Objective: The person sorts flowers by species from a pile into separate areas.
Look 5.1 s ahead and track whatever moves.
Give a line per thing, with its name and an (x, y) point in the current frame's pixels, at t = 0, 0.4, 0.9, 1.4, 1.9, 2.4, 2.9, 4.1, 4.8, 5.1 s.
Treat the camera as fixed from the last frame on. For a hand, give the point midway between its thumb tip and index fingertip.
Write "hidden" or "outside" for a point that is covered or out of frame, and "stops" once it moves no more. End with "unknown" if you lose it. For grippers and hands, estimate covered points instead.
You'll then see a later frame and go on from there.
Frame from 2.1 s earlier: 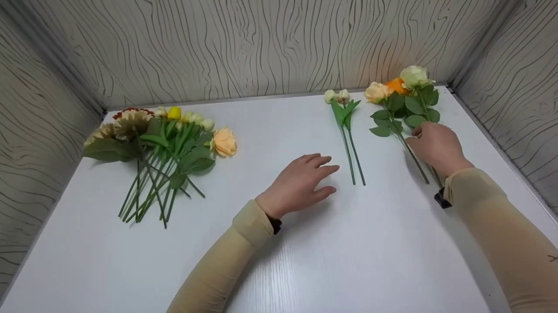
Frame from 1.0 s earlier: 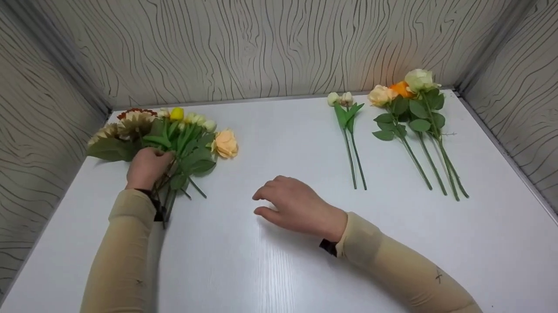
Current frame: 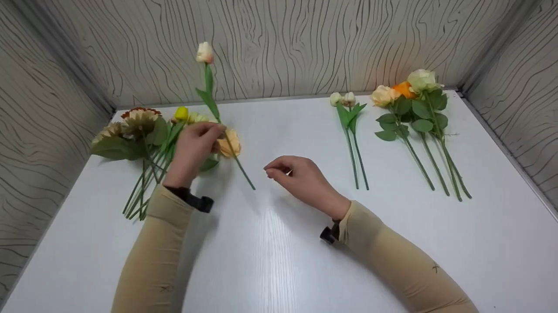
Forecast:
white-pink tulip: (218, 120) (267, 123) (272, 133) (291, 125) (330, 136) stops
cream sunflower: (146, 150) (146, 150) (146, 150) (146, 150) (146, 150) (146, 150) (146, 150) (145, 151) (169, 128) (192, 124)
left hand: (230, 135) (281, 140) (283, 144) (289, 145) (321, 180) (322, 182) (286, 164) (151, 171) (175, 143) (200, 133)
right hand: (273, 180) (286, 168) (286, 169) (309, 161) (341, 159) (343, 163) (334, 151) (248, 216) (259, 200) (263, 192)

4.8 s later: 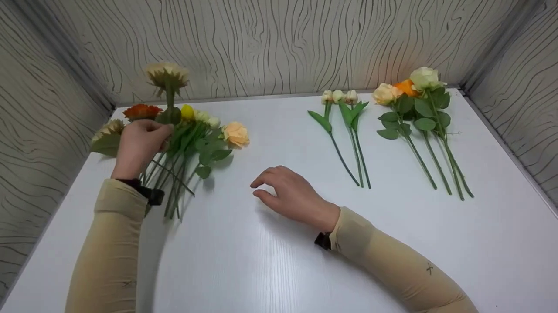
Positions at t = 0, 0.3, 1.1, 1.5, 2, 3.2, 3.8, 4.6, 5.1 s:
cream sunflower: (171, 126) (194, 123) (295, 133) (300, 135) (293, 134) (272, 136) stops
peach rose: (208, 158) (208, 158) (208, 158) (208, 158) (208, 158) (208, 158) (217, 172) (212, 171) (263, 128)
left hand: (176, 141) (201, 130) (301, 141) (308, 148) (299, 145) (263, 145) (222, 181) (218, 181) (267, 146)
right hand: (261, 198) (265, 190) (309, 174) (311, 174) (314, 168) (318, 167) (315, 169) (315, 170) (302, 180)

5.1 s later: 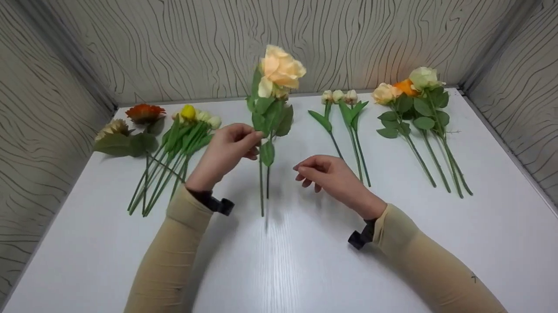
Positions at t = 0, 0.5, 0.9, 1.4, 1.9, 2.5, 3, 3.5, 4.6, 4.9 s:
peach rose: (264, 126) (300, 121) (304, 118) (308, 112) (332, 105) (419, 120) (416, 125) stops
left hand: (268, 145) (303, 140) (311, 148) (312, 146) (327, 151) (388, 205) (377, 201) (307, 169) (160, 168) (157, 169)
right hand: (303, 178) (303, 179) (307, 177) (306, 173) (345, 157) (434, 152) (431, 156) (403, 144) (284, 191) (284, 190)

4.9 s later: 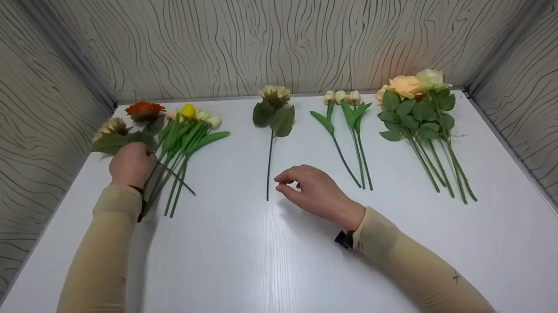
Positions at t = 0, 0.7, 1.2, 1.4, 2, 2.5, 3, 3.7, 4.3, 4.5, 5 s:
white-pink tulip: (162, 150) (209, 119) (287, 114) (284, 118) (289, 131) (337, 124) (340, 135) stops
left hand: (155, 169) (219, 130) (295, 136) (293, 136) (297, 142) (330, 166) unknown
right hand: (284, 193) (290, 181) (294, 174) (293, 177) (298, 169) (342, 146) (348, 155) (351, 149) (273, 188) (244, 200) (238, 200)

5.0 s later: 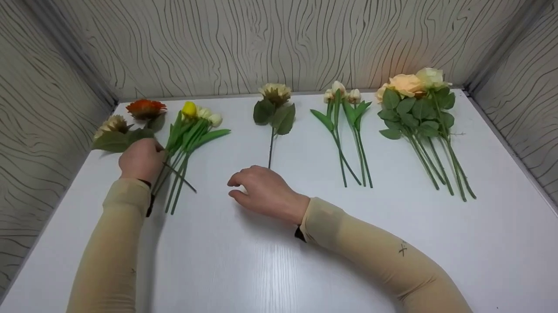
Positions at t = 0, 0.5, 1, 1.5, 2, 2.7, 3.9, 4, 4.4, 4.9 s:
yellow tulip: (176, 149) (192, 132) (291, 124) (291, 121) (311, 108) (354, 132) (349, 128) stops
cream sunflower: (130, 139) (130, 139) (130, 139) (130, 139) (130, 139) (130, 139) (130, 139) (130, 139) (130, 139) (138, 147)
left hand: (170, 161) (202, 145) (297, 137) (300, 137) (310, 142) (343, 185) (219, 148) (198, 151) (169, 168) (166, 171)
right hand: (238, 197) (284, 173) (303, 169) (301, 172) (324, 153) (358, 155) (307, 172) (292, 181) (266, 202) (268, 200)

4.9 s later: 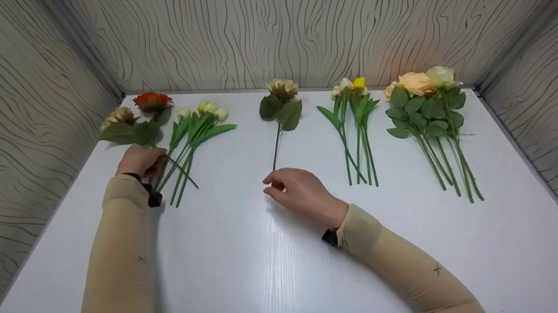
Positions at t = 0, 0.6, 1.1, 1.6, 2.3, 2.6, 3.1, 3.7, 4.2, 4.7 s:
cream sunflower: (146, 139) (167, 121) (310, 119) (339, 131) (337, 128) (272, 120) (256, 131) stops
left hand: (172, 164) (188, 139) (313, 153) (336, 174) (334, 167) (280, 149) (262, 154) (258, 154) (188, 154) (189, 160)
right hand: (273, 196) (295, 176) (333, 135) (339, 132) (340, 129) (339, 129) (336, 133) (334, 134) (297, 166) (250, 198)

